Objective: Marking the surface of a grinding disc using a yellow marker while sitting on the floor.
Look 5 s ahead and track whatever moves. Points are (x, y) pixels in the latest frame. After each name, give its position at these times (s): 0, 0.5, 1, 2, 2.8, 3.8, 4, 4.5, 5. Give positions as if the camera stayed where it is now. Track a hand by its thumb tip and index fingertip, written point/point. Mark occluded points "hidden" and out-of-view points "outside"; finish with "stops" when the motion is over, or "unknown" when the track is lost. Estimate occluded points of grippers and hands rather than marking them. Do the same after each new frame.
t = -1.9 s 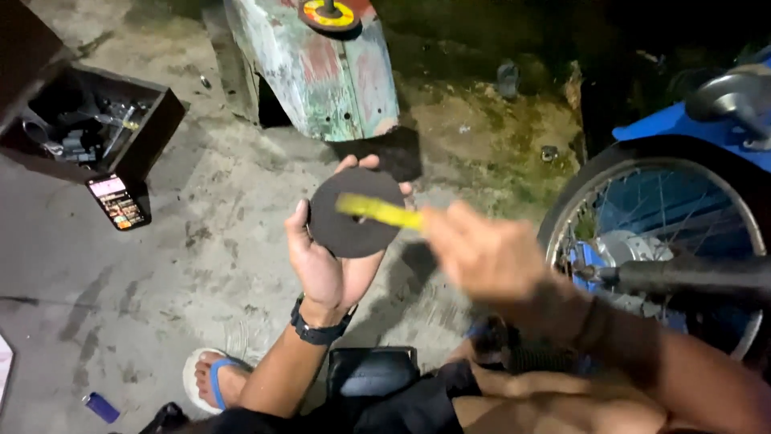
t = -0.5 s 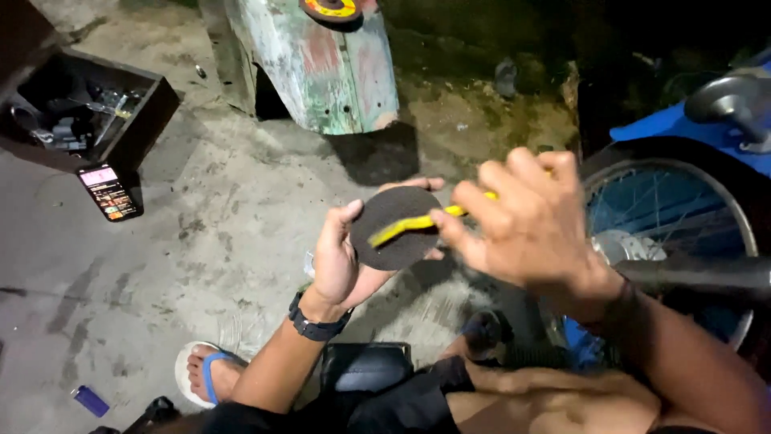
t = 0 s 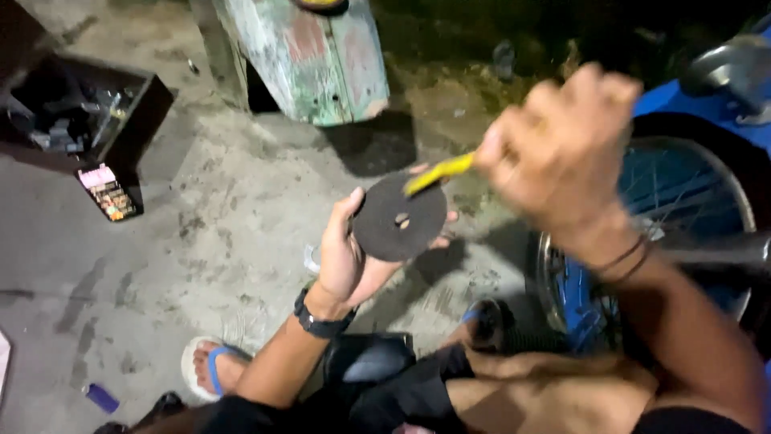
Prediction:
dark gray grinding disc: (399, 218) (411, 223) (412, 226) (417, 228) (418, 236) (428, 244) (418, 238) (412, 231) (413, 230)
small yellow-handled brush: (471, 162) (451, 197) (438, 222) (460, 187) (427, 231) (459, 180) (427, 232) (451, 192) (448, 205)
left hand: (359, 192)/(423, 168) (370, 197)/(437, 175) (373, 202)/(438, 181) (379, 204)/(440, 178) (386, 213)/(444, 198) (393, 216)/(454, 186) (361, 195)/(442, 200) (353, 190)/(438, 177) (371, 202)/(439, 177)
right hand: (498, 117)/(515, 138) (446, 154)/(471, 166) (433, 178)/(461, 192) (456, 144)/(477, 162) (431, 189)/(449, 196) (472, 132)/(496, 161) (430, 187)/(449, 200) (460, 138)/(481, 163) (451, 158)/(465, 173)

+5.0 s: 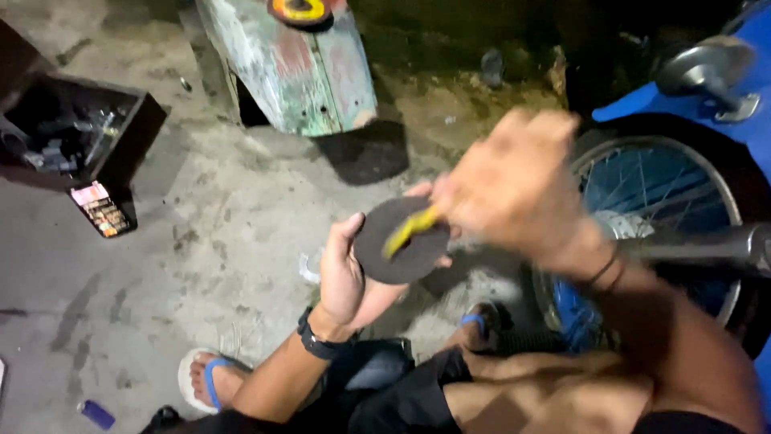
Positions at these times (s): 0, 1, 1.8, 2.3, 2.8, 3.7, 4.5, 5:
dark gray grinding disc: (402, 240) (403, 241) (382, 233) (372, 228) (370, 223) (377, 229) (386, 233) (390, 234)
small yellow-handled brush: (435, 215) (438, 211) (426, 226) (449, 201) (425, 240) (425, 232) (409, 258) (441, 203)
left hand: (359, 214)/(427, 187) (362, 215)/(430, 187) (335, 210)/(399, 175) (323, 209)/(386, 169) (318, 202)/(382, 161) (329, 210)/(392, 175) (341, 210)/(401, 176) (345, 210)/(407, 173)
right hand: (435, 167)/(450, 182) (427, 168)/(453, 179) (426, 185)/(447, 200) (458, 145)/(482, 172) (419, 195)/(445, 214) (428, 182)/(448, 204) (408, 215)/(430, 223) (447, 155)/(468, 173)

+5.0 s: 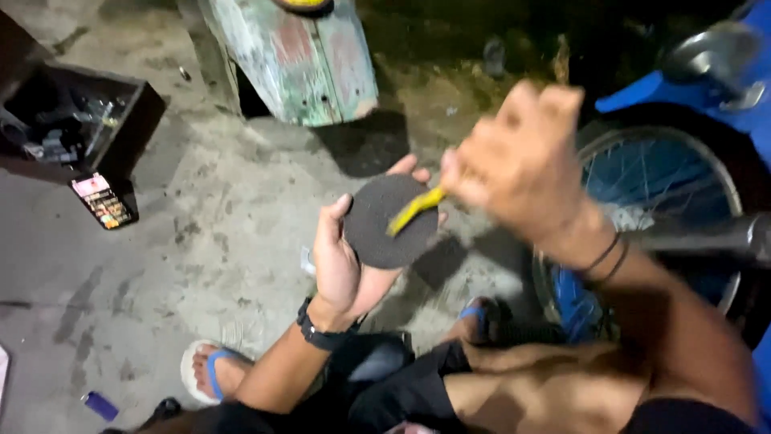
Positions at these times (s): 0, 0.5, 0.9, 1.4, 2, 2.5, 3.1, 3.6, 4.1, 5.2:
dark gray grinding disc: (390, 222) (400, 230) (399, 229) (404, 236) (410, 238) (412, 244) (407, 249) (404, 240) (405, 238) (392, 230)
small yellow-handled brush: (442, 192) (430, 212) (443, 181) (430, 203) (426, 212) (420, 222) (490, 125) (424, 210) (412, 220) (471, 150)
left hand: (346, 197)/(408, 161) (360, 203)/(422, 171) (359, 201)/(420, 168) (365, 209)/(425, 184) (374, 211)/(428, 189) (376, 216)/(426, 203) (366, 213)/(435, 186) (326, 195)/(425, 197) (326, 197)/(418, 188) (299, 197)/(406, 157)
right hand: (448, 143)/(469, 161) (424, 157)/(455, 184) (452, 128)/(473, 150) (414, 150)/(450, 173) (419, 160)/(443, 181) (420, 172)/(444, 194) (508, 79)/(524, 106) (428, 157)/(457, 187) (419, 175)/(437, 192) (486, 83)/(519, 123)

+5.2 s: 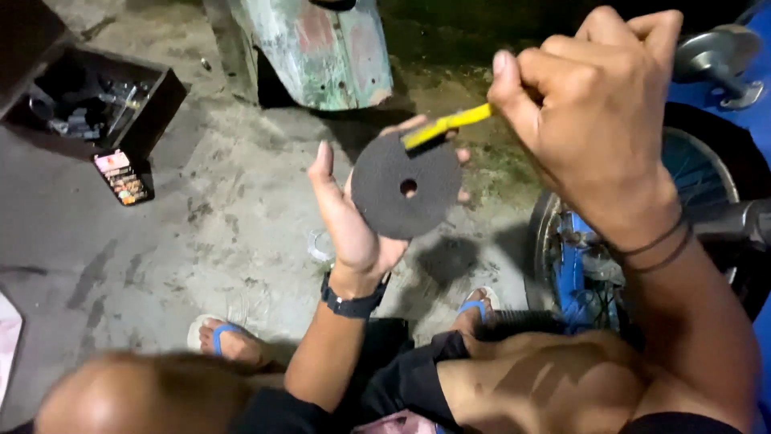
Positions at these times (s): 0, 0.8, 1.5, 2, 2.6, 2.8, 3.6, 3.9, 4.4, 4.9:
dark gray grinding disc: (406, 184) (353, 170) (330, 172) (351, 170) (354, 172) (354, 176) (356, 174) (357, 175) (361, 167) (371, 147)
small yellow-handled brush: (484, 112) (475, 164) (361, 204) (401, 196) (376, 205) (387, 202) (395, 199) (411, 191) (407, 203) (411, 189)
left hand: (324, 145)/(424, 117) (285, 152)/(349, 100) (286, 157)/(327, 130) (310, 156)/(350, 130) (316, 160)/(356, 134) (315, 162)/(355, 138) (318, 160)/(357, 138) (317, 159)/(355, 138) (322, 153)/(362, 129) (332, 130)/(373, 109)
right hand: (502, 47)/(530, 88) (484, 190)/(484, 159) (375, 225)/(372, 214) (412, 219)/(410, 205) (397, 227)/(398, 211) (411, 221)/(404, 210) (411, 215)/(407, 209) (418, 214)/(417, 209) (422, 214)/(421, 212) (422, 208)/(419, 194)

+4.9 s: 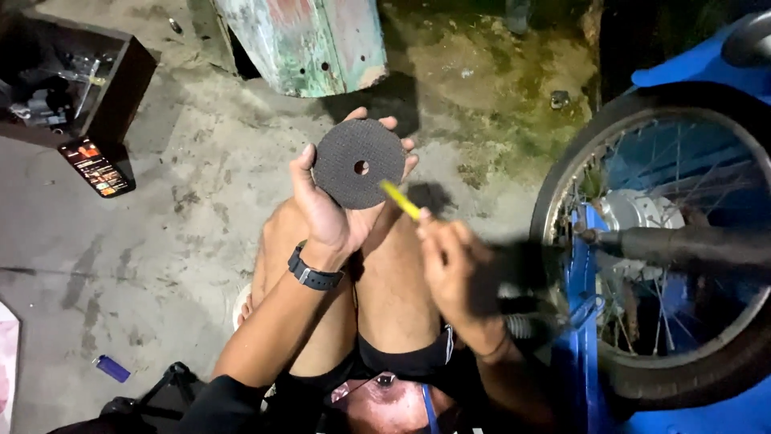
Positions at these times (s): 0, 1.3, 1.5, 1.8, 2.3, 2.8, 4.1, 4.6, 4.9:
dark gray grinding disc: (360, 164) (351, 171) (345, 172) (348, 169) (343, 172) (344, 173) (355, 175) stops
small yellow-handled brush: (413, 211) (401, 195) (389, 230) (399, 198) (391, 224) (390, 230) (412, 208) (411, 216) (418, 215)
left hand: (309, 148)/(361, 113) (300, 159)/(342, 121) (298, 160)/(338, 123) (296, 160)/(339, 123) (295, 163)/(334, 125) (294, 163)/(333, 126) (307, 163)/(354, 123) (312, 165)/(360, 127) (311, 166)/(359, 130)
right hand: (426, 233)/(423, 219) (405, 242)/(403, 196) (400, 270)/(397, 226) (404, 242)/(400, 197) (398, 265)/(398, 221) (402, 271)/(395, 227) (422, 244)/(423, 217) (422, 245)/(411, 223) (426, 244)/(420, 217)

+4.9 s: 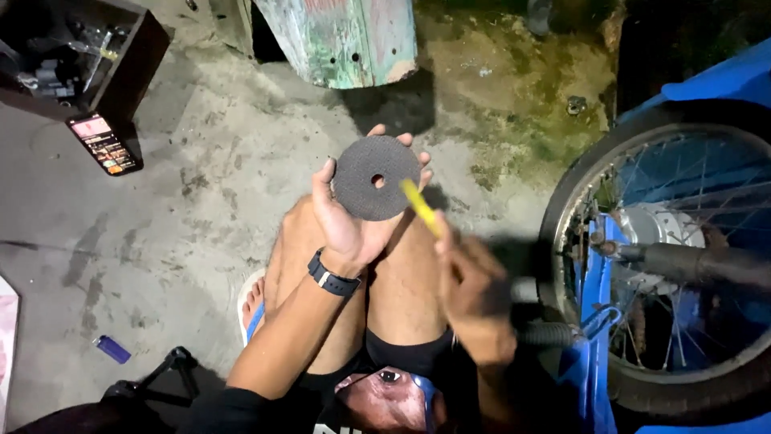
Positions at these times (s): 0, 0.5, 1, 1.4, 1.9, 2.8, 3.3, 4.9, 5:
dark gray grinding disc: (376, 178) (371, 177) (377, 177) (376, 181) (390, 186) (393, 191) (381, 186) stops
small yellow-handled brush: (430, 219) (389, 233) (431, 205) (387, 212) (426, 188) (428, 190) (379, 214) (409, 187) (388, 208)
left hand: (328, 163)/(379, 130) (327, 161)/(376, 128) (332, 162)/(384, 128) (329, 158)/(387, 129) (346, 163)/(399, 137) (351, 166)/(402, 139) (337, 164)/(391, 135) (344, 163)/(390, 137) (345, 164)/(390, 138)
right hand: (435, 248)/(433, 222) (413, 263)/(417, 258) (441, 239)/(437, 218) (418, 247)/(398, 222) (428, 224)/(425, 188) (434, 227)/(428, 195) (404, 244)/(389, 211) (416, 235)/(407, 195) (413, 239)/(404, 200)

